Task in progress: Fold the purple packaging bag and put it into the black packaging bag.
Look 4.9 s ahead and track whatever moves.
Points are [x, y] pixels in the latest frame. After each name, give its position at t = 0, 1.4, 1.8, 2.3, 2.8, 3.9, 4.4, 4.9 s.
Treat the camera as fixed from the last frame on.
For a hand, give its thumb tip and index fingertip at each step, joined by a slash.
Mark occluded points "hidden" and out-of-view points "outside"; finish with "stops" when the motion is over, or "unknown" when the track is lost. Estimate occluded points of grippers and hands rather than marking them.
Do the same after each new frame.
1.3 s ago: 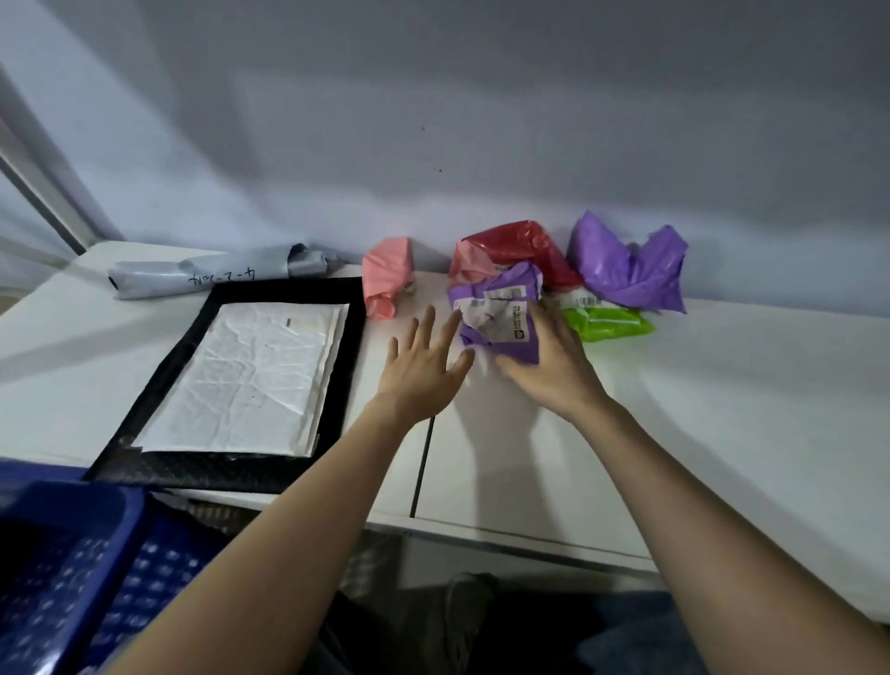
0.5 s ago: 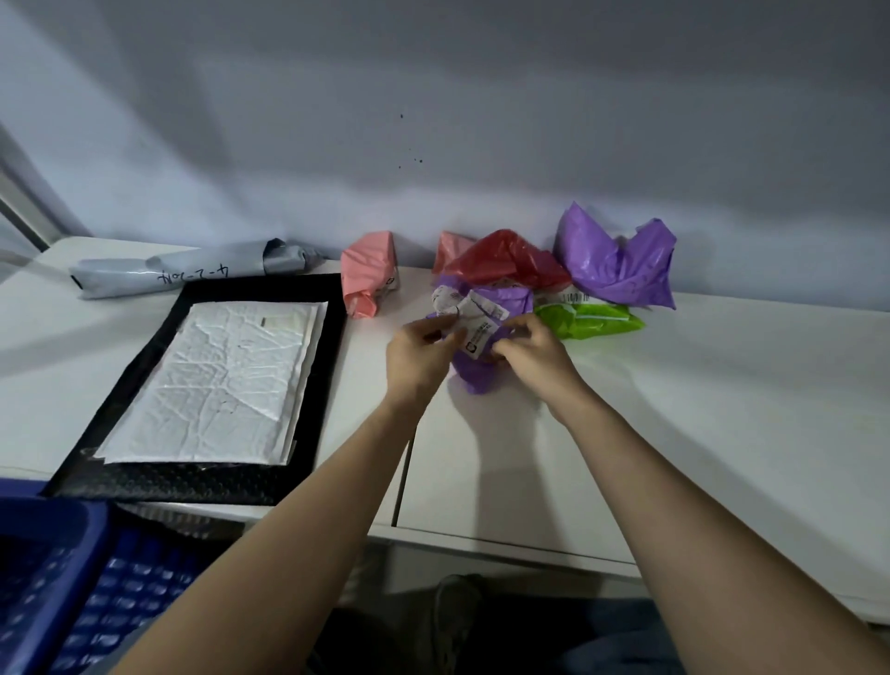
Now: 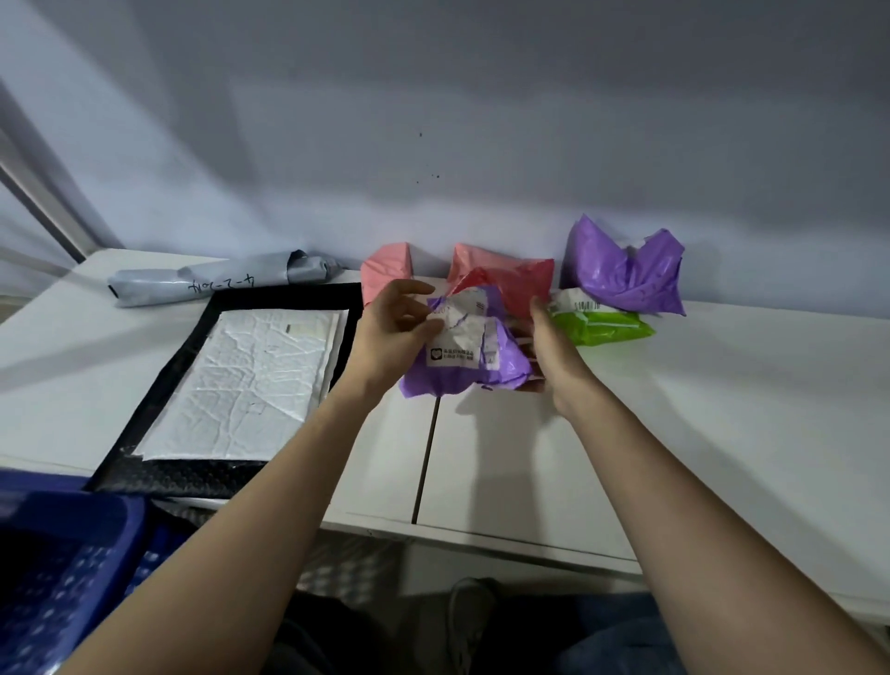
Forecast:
small purple mailer bag: [464, 345] [448, 328] [447, 344] [455, 427] [454, 426] [451, 430] stops
left hand: [438, 322]/[432, 295] [373, 289]/[382, 315] [363, 288]/[367, 305] [402, 380]/[398, 358] [445, 396]/[440, 359] [442, 407]/[442, 376] [447, 410]/[438, 375] [440, 399]/[424, 365]
right hand: [529, 297]/[501, 321] [494, 324]/[482, 307] [491, 328]/[488, 325] [503, 409]/[499, 407] [450, 382]/[454, 356] [446, 430]/[456, 376] [450, 423]/[464, 381] [454, 414]/[462, 375]

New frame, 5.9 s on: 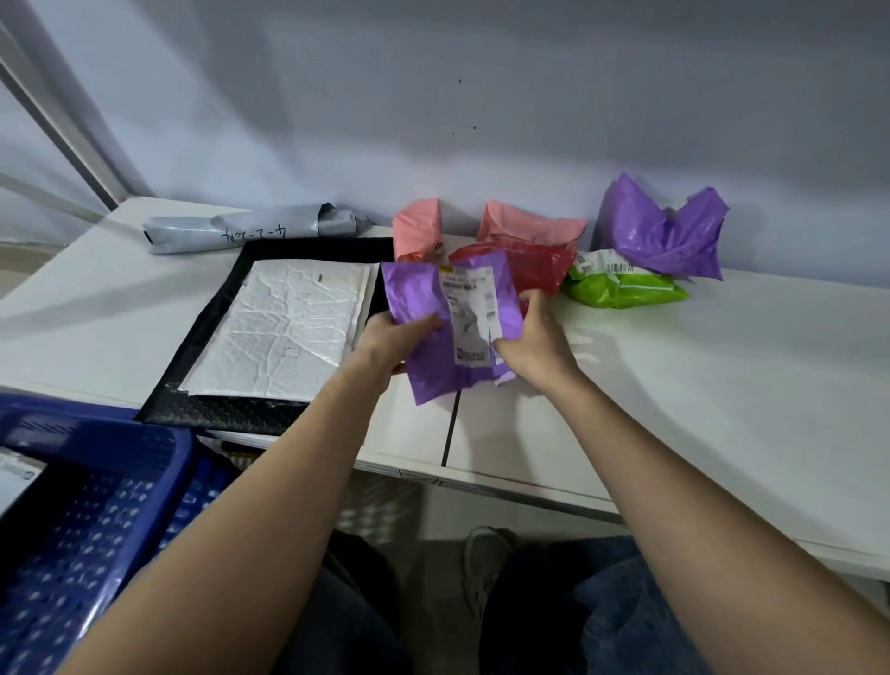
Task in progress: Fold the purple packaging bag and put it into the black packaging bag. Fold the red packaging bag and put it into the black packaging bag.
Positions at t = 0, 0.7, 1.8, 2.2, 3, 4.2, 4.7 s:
small purple mailer bag: [453, 324] [266, 315] [278, 325] [277, 320] [284, 324] stops
red mailer bag: [526, 264] [526, 264] [526, 264] [526, 264] [526, 264] [496, 238] [499, 255]
left hand: [442, 319]/[427, 319] [264, 340]/[269, 350] [290, 328]/[285, 301] [288, 321]/[272, 287] [498, 317]/[493, 274] [431, 233]/[432, 255] [419, 235]/[437, 249]
right hand: [497, 340]/[516, 306] [307, 351]/[318, 301] [298, 334]/[318, 305] [317, 335]/[332, 294] [565, 315]/[576, 307] [545, 267]/[542, 259] [573, 243]/[560, 255]

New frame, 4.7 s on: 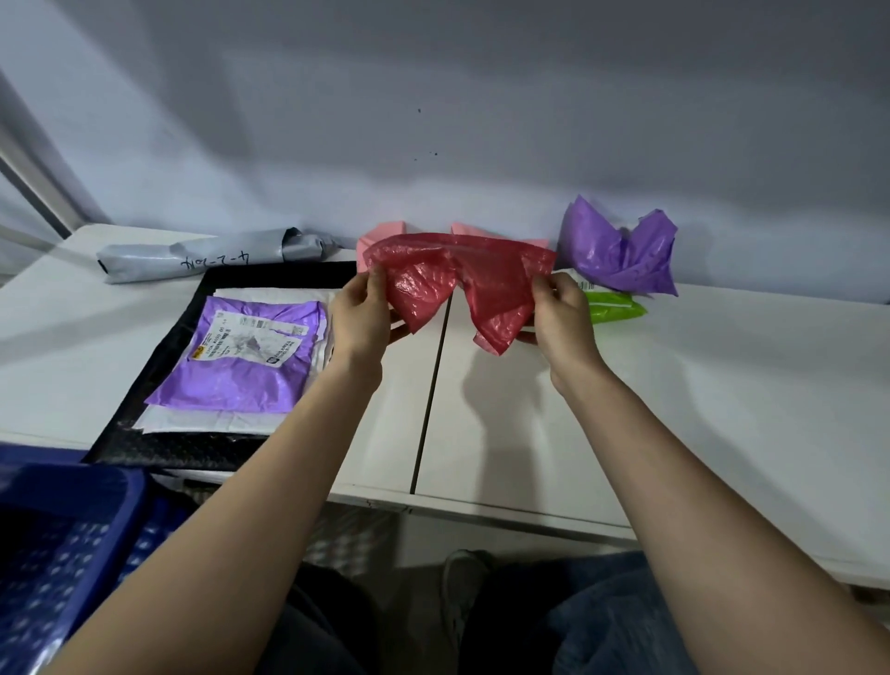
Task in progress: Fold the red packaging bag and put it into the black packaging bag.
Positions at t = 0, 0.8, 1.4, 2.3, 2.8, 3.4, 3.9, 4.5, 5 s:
red mailer bag: [459, 278] [462, 309] [463, 388] [456, 391] [459, 392] [459, 393] [459, 392] [464, 394] [450, 400]
left hand: [377, 263]/[397, 276] [386, 276]/[375, 287] [397, 331]/[387, 315] [451, 383]/[442, 347] [451, 382]/[439, 344] [448, 382]/[434, 342] [453, 387]/[432, 341] [403, 370]/[385, 353] [400, 337]/[408, 339]
right hand: [528, 267]/[516, 279] [552, 283]/[556, 280] [500, 348]/[508, 328] [460, 377]/[467, 341] [459, 381]/[468, 343] [459, 381]/[481, 343] [456, 381]/[478, 328] [521, 377]/[538, 347] [507, 332]/[493, 325]

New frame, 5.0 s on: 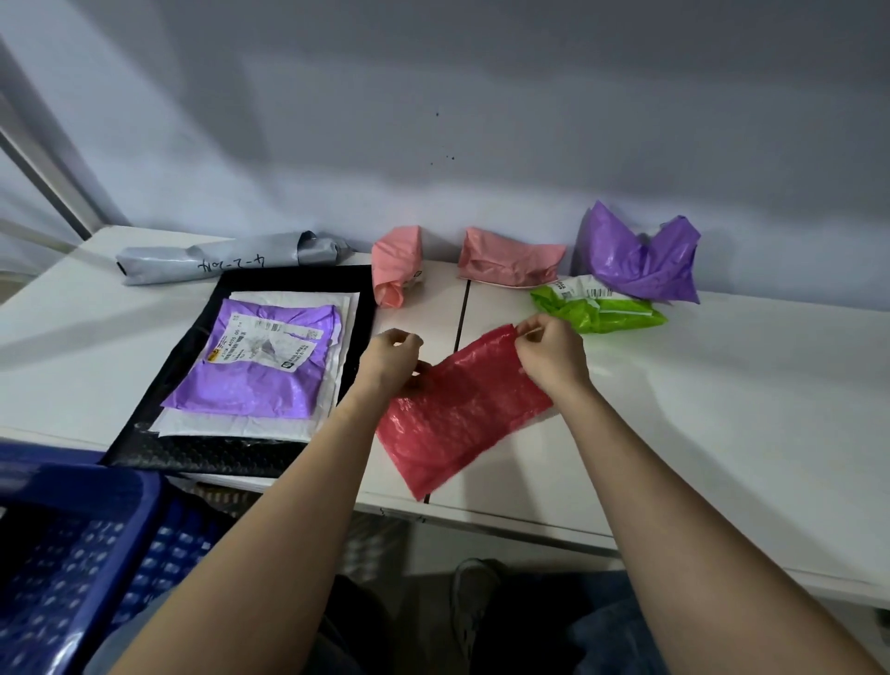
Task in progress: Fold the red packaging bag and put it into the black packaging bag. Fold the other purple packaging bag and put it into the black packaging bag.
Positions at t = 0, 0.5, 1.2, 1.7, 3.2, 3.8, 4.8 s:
red mailer bag: [466, 408] [449, 307] [253, 363] [272, 353] [264, 360] stops
large purple mailer bag: [638, 257] [638, 257] [638, 257] [638, 257] [637, 256] [607, 266] [495, 338]
left hand: [415, 343]/[423, 345] [416, 294]/[427, 292] [234, 371]/[228, 321] [274, 363]/[284, 333] [555, 320]/[549, 265] [605, 297]/[597, 241] [475, 311]/[470, 324]
right hand: [524, 339]/[510, 332] [487, 286]/[472, 283] [296, 388]/[294, 340] [266, 407]/[289, 352] [620, 305]/[648, 254] [632, 282]/[645, 245] [529, 263]/[528, 269]

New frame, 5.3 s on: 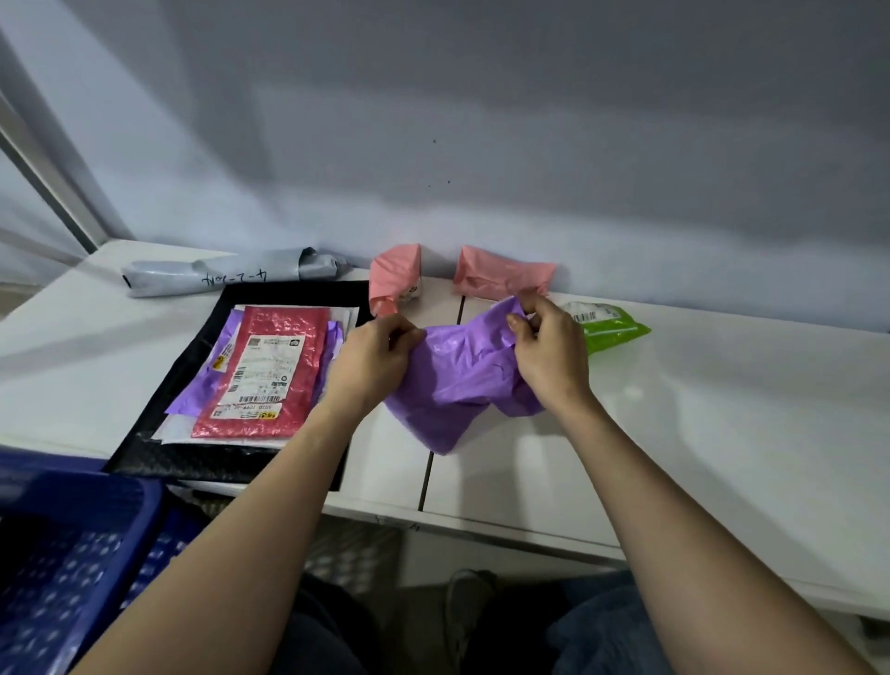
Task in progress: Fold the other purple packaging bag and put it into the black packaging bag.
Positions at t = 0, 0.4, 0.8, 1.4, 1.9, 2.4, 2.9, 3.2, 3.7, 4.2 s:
large purple mailer bag: [466, 373] [472, 361] [486, 350] [481, 386] [459, 390] [462, 399] [465, 406] [467, 415] stops
left hand: [414, 329]/[413, 337] [408, 312]/[411, 307] [410, 310]/[414, 302] [440, 370]/[412, 352] [430, 372]/[412, 376] [414, 392]/[418, 361] [447, 362]/[441, 350] [459, 387]/[451, 354] [454, 396]/[453, 357] [457, 398]/[452, 360]
right hand: [513, 312]/[513, 297] [527, 321]/[521, 321] [504, 327]/[498, 331] [513, 368]/[527, 356] [502, 366]/[508, 370] [521, 391]/[516, 375] [490, 359]/[495, 342] [463, 386]/[477, 355] [465, 399]/[476, 361] [464, 401]/[477, 361]

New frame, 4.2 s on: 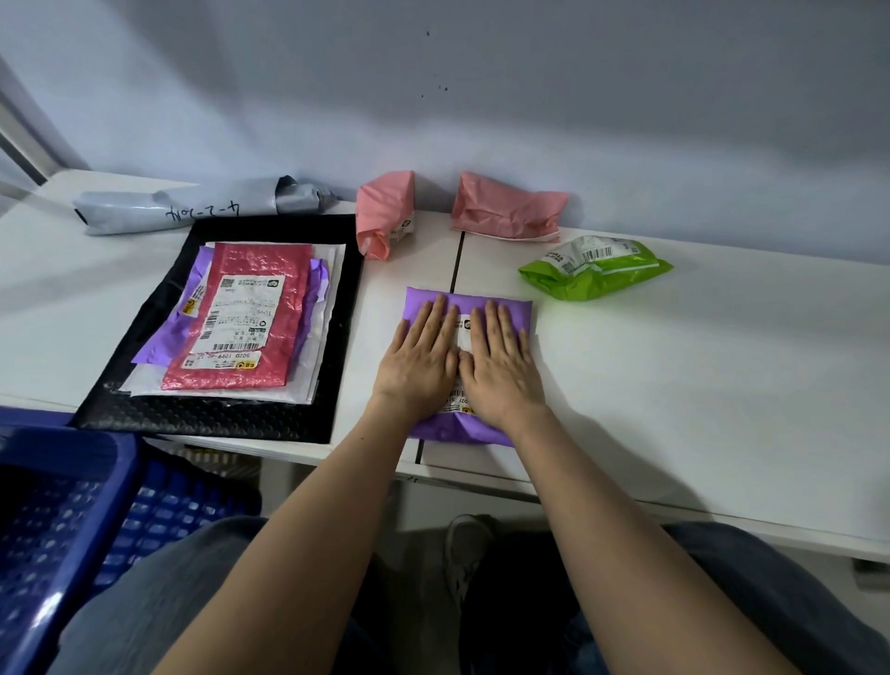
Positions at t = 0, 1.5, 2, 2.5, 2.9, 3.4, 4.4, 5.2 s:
large purple mailer bag: [466, 366] [465, 366] [465, 366] [452, 374] [429, 355] [357, 263] [233, 320] [238, 319]
left hand: [457, 345]/[451, 304] [456, 348]/[449, 304] [451, 348]/[447, 305] [418, 345]/[392, 332] [394, 297]/[409, 284] [293, 212]/[308, 191] [260, 299]/[254, 267] [257, 302]/[256, 269]
right hand: [464, 348]/[478, 305] [465, 351]/[480, 305] [463, 351]/[480, 306] [490, 344]/[493, 294] [482, 338]/[494, 325] [428, 280]/[465, 270] [259, 323]/[274, 282] [262, 328]/[277, 289]

